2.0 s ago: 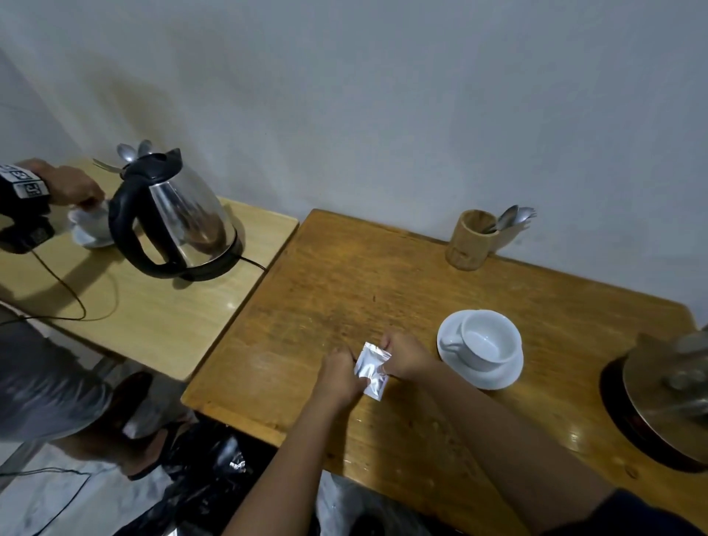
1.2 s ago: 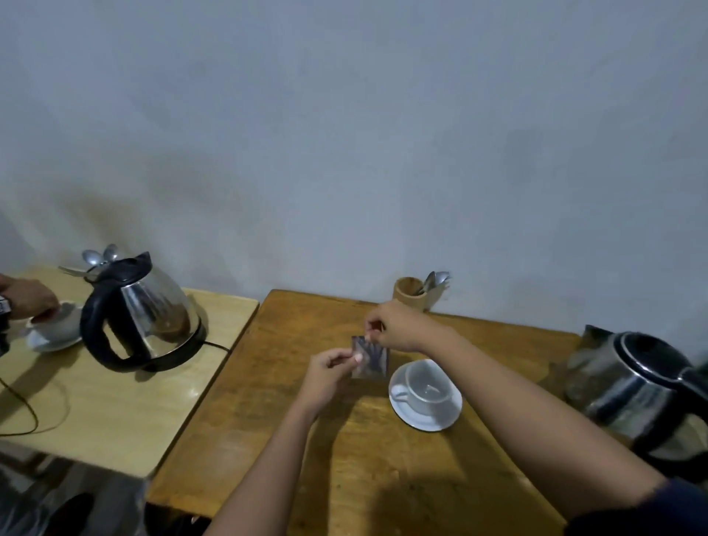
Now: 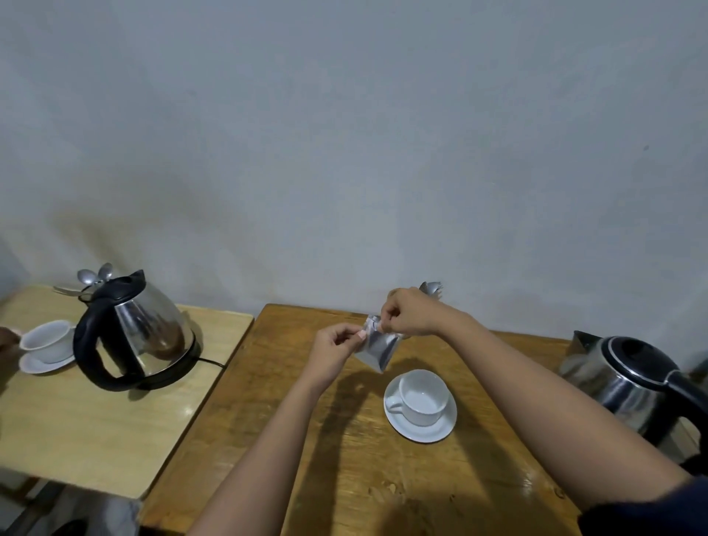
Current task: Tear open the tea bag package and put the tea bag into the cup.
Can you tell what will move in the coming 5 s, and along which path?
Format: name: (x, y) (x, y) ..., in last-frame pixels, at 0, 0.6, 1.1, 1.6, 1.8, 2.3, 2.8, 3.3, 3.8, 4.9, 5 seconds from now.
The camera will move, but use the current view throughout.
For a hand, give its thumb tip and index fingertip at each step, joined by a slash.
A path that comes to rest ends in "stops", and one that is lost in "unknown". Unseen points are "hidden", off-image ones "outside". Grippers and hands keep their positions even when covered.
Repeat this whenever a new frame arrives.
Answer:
silver foil sachet: (377, 346) (374, 353) (362, 352) (339, 353) (331, 349) (338, 346) (352, 338) (356, 350) (308, 357) (348, 355) (372, 345)
narrow foil strip: hidden hidden hidden hidden hidden hidden hidden hidden (387, 326) (342, 439) (342, 439)
left hand: (364, 335)/(370, 334) (371, 330)/(376, 332) (361, 328)/(365, 333) (336, 332)/(340, 339) (326, 329)/(331, 336) (334, 327)/(338, 334) (337, 318)/(343, 326) (353, 332)/(355, 327) (300, 339)/(300, 334) (343, 335)/(345, 336) (366, 327)/(368, 328)
right hand: (380, 327)/(389, 333) (389, 323)/(376, 332) (367, 327)/(364, 336) (349, 346)/(345, 350) (348, 355)/(346, 359) (362, 364)/(347, 363) (378, 305)/(374, 311) (387, 303)/(381, 307) (403, 322)/(394, 318) (362, 353)/(360, 356) (377, 351)/(377, 353)

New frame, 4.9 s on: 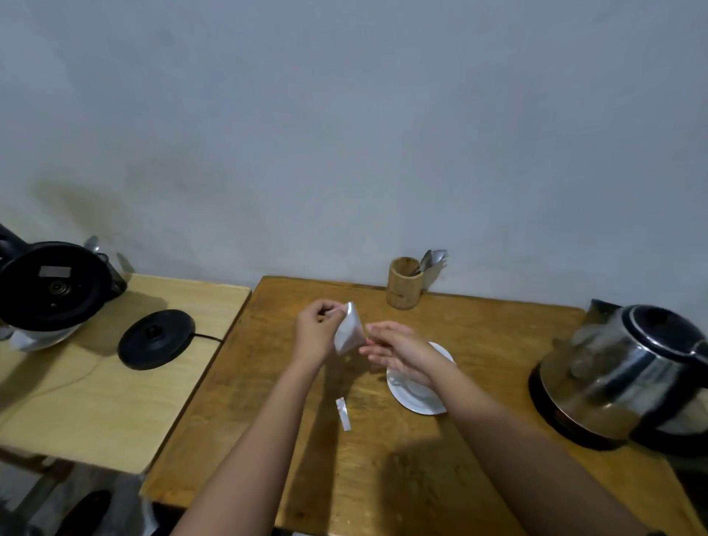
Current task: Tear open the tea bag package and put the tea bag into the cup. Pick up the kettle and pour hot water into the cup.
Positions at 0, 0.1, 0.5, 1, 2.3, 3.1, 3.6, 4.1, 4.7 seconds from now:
silver foil sachet: (350, 329) (374, 318) (443, 337) (443, 358) (425, 360) (412, 346) (345, 417) (347, 432) (332, 419)
left hand: (344, 308)/(346, 309) (369, 300)/(371, 301) (434, 326)/(433, 328) (440, 346)/(440, 338) (419, 349)/(418, 350) (402, 337)/(404, 339) (333, 414)/(330, 415) (335, 425)/(332, 408) (397, 363)/(401, 375)
right hand: (364, 327)/(362, 329) (381, 325)/(380, 327) (452, 338)/(455, 337) (458, 348)/(464, 343) (441, 351)/(442, 355) (421, 337)/(426, 331) (351, 403)/(355, 397) (368, 399)/(365, 385) outside

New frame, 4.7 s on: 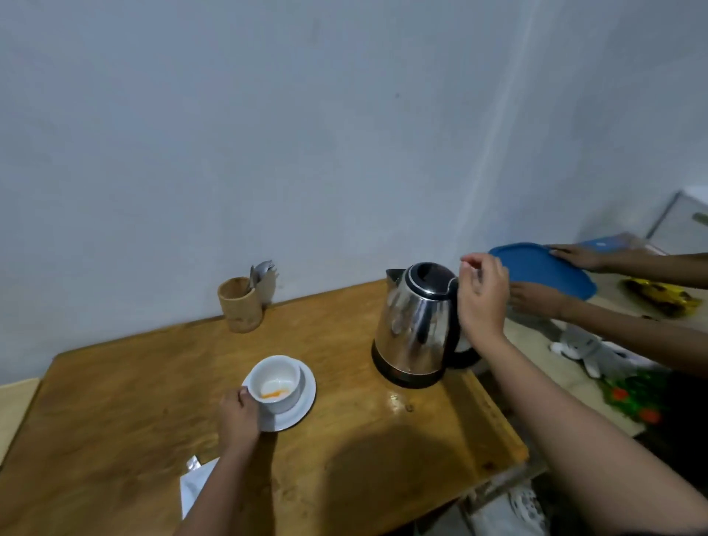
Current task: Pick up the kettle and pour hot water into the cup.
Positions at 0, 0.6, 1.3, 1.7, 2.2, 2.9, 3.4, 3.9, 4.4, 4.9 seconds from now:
steel electric kettle with black handle: (418, 324) (419, 322) (394, 302) (360, 344) (349, 356) (343, 358) (346, 354) (349, 357) stops
right hand: (468, 262)/(462, 258) (492, 310)/(480, 319) (457, 262)/(446, 280) (396, 272)/(402, 294) (350, 281)/(366, 299) (334, 284)/(349, 304) (340, 281)/(356, 303) (347, 283)/(361, 305) (360, 285)/(371, 308) (349, 285)/(361, 309)

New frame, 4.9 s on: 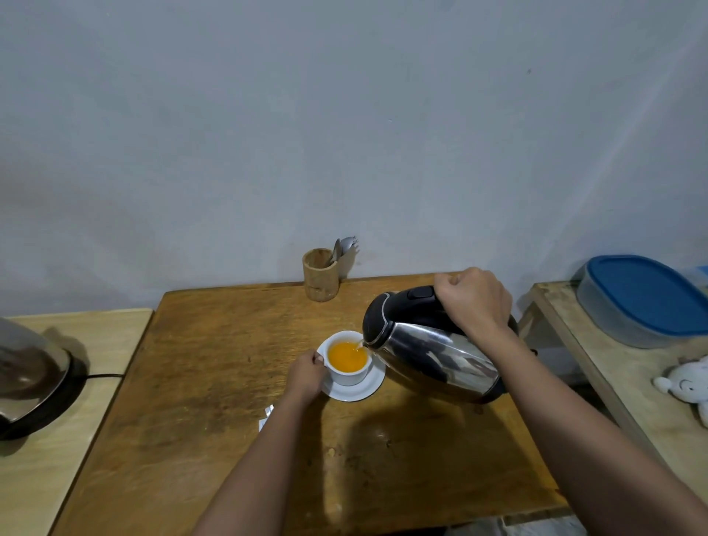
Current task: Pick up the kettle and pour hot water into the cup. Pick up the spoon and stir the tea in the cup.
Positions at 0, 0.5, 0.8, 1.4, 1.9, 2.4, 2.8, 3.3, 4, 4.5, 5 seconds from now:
steel electric kettle with black handle: (431, 350) (430, 352) (429, 351) (481, 318) (513, 309) (502, 312) (506, 320) (504, 326) (513, 321) stops
right hand: (445, 276)/(458, 303) (447, 278)/(458, 306) (470, 276)/(476, 303) (576, 291)/(552, 305) (608, 303)/(591, 311) (596, 305)/(581, 309) (606, 319)/(592, 324) (611, 329)/(596, 332) (548, 235)/(536, 239) (344, 268)/(340, 273) (333, 256)/(335, 262)

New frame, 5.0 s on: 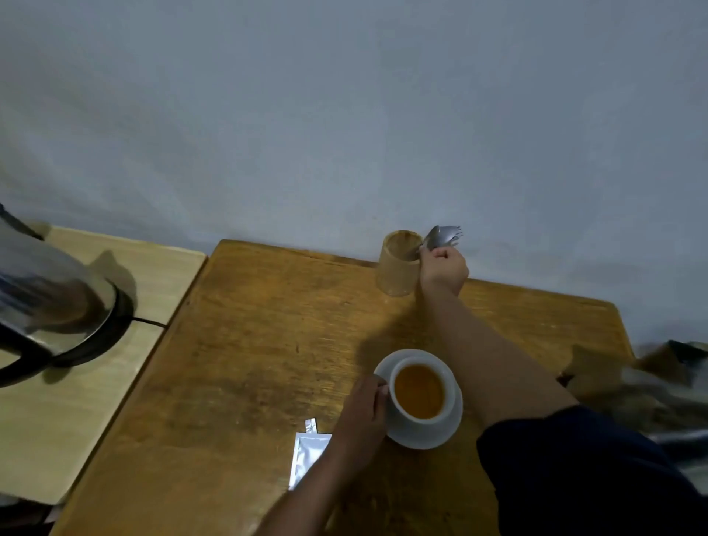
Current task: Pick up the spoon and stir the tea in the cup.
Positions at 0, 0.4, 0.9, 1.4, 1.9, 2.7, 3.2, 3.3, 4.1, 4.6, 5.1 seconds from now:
metal spoon: (429, 242) (437, 206) (449, 284) (454, 405) (448, 395) (444, 398) (430, 393) (426, 398) (431, 394) (433, 390) (448, 399)
right hand: (425, 248)/(427, 258) (436, 199)/(439, 203) (435, 276)/(440, 289) (464, 408)/(469, 430) (460, 381)/(457, 386) (436, 380)/(429, 384) (424, 380)/(414, 380) (424, 390)/(415, 390) (428, 386)/(418, 383) (436, 381)/(427, 382) (446, 391)/(434, 383)

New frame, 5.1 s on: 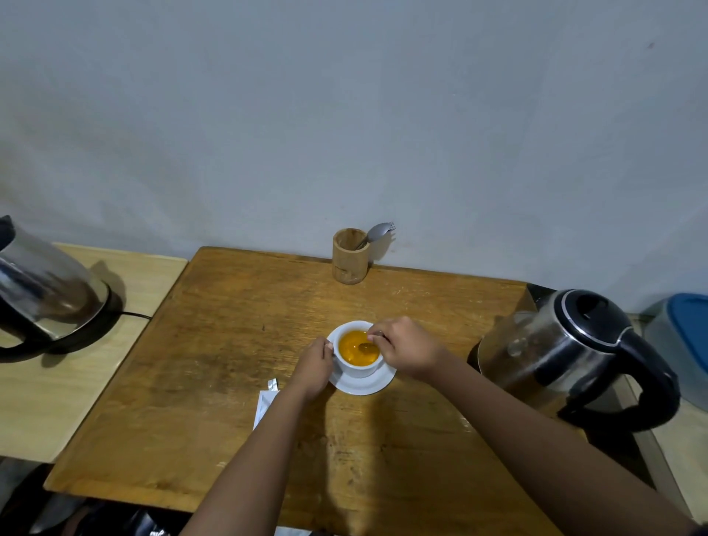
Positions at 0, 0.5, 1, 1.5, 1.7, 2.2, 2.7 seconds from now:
metal spoon: (373, 341) (352, 348) (377, 348) (382, 336) (393, 323) (444, 349) (424, 384)
right hand: (368, 333)/(364, 333) (354, 342)/(353, 351) (375, 339)/(370, 341) (385, 336)/(378, 336) (402, 312)/(395, 314) (475, 364)/(469, 356) (424, 409)/(427, 404)

